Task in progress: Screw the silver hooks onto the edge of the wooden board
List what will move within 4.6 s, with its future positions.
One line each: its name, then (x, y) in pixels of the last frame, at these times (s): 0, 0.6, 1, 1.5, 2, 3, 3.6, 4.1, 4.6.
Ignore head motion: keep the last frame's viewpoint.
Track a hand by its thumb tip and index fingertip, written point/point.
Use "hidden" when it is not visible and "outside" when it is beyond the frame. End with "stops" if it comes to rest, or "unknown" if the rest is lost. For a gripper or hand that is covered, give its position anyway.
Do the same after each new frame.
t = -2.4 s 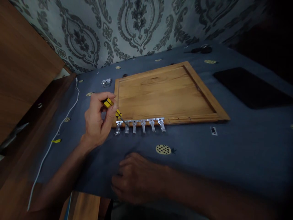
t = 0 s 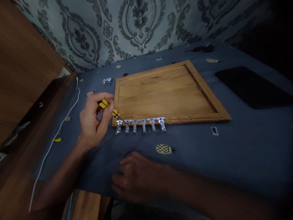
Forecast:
yellow and black screwdriver: (114, 112) (116, 113) (116, 111) (118, 112) (125, 118) (106, 111) (116, 113) (116, 111) (122, 116)
left hand: (112, 107)/(111, 97) (115, 108)/(116, 99) (115, 107)/(118, 97) (119, 110)/(122, 101) (116, 93)/(121, 108) (91, 69)/(102, 109) (104, 85)/(114, 110) (113, 87)/(118, 96) (127, 77)/(126, 97)

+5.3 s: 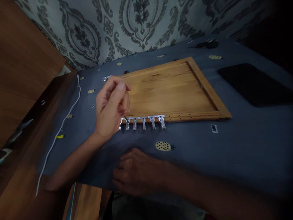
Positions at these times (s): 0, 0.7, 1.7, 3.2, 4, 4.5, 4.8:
yellow and black screwdriver: (124, 116) (121, 115) (107, 110) (111, 111) (110, 108) hidden hidden
left hand: (127, 75)/(127, 93) (116, 76)/(118, 94) (101, 75)/(106, 91) (110, 82)/(116, 97) (117, 83)/(117, 83) (124, 77)/(124, 85) (132, 86)/(133, 87)

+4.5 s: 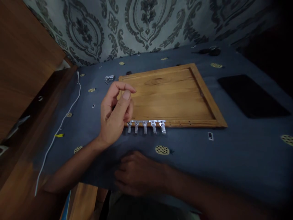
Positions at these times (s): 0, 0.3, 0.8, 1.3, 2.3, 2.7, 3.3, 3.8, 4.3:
yellow and black screwdriver: hidden hidden hidden hidden (123, 119) (121, 118) (119, 117) stops
left hand: (135, 88)/(133, 95) (142, 97)/(142, 97) (130, 93)/(128, 94) (131, 95)/(129, 95) (125, 84)/(122, 94) (131, 88)/(127, 97) (139, 95)/(136, 95) (120, 87)/(119, 89) (111, 89)/(111, 89)

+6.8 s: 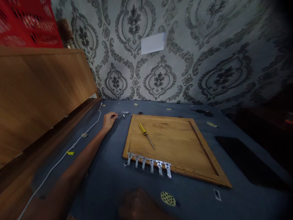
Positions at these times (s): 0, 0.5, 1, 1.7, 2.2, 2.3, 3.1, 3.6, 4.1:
silver metal hook: (123, 116) (121, 117) (120, 117) (139, 168) (142, 192) (137, 187) (129, 158) (138, 155) (141, 152)
left hand: (119, 115)/(118, 113) (118, 113)/(117, 113) (118, 113)/(118, 113) (137, 168)/(134, 163) (142, 193)/(138, 185) (137, 184)/(135, 178) (129, 158)/(130, 150) (139, 153)/(137, 148) (138, 147)/(135, 144)
right hand: outside outside outside/(124, 218) (143, 193)/(138, 175) (144, 204)/(140, 195) (140, 195)/(135, 188) (131, 169)/(125, 165) (140, 164)/(133, 161) (145, 160)/(138, 161)

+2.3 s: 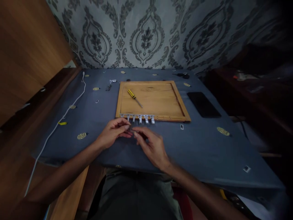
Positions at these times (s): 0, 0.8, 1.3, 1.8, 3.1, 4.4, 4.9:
silver metal hook: (132, 131) (123, 113) (130, 111) (133, 108) (132, 113) (166, 124) (162, 123)
left hand: (132, 126)/(130, 126) (124, 110)/(123, 107) (132, 107)/(130, 105) (130, 104)/(127, 104) (106, 89)/(104, 87) (107, 93)/(107, 93) (125, 93)/(126, 92)
right hand: (135, 133)/(131, 131) (126, 121)/(120, 119) (133, 116)/(126, 116) (137, 111)/(131, 115) (137, 114)/(131, 118) (168, 125)/(164, 130) (164, 126)/(161, 129)

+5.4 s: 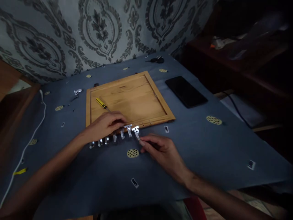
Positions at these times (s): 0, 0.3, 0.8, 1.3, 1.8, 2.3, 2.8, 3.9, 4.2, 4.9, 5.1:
silver metal hook: (137, 133) (137, 131) (137, 129) (138, 128) stops
left hand: (124, 123)/(127, 124) (127, 123)/(130, 125) (131, 122)/(133, 125) (131, 122)/(133, 126) (132, 123)/(133, 126) (132, 123)/(132, 126) (132, 123)/(131, 127) (128, 124)/(131, 128) (129, 125)/(131, 127) (131, 124)/(134, 126) (132, 125)/(133, 127)
right hand: (140, 140)/(136, 143) (139, 138)/(136, 142) (139, 137)/(137, 141) (139, 134)/(138, 140) stops

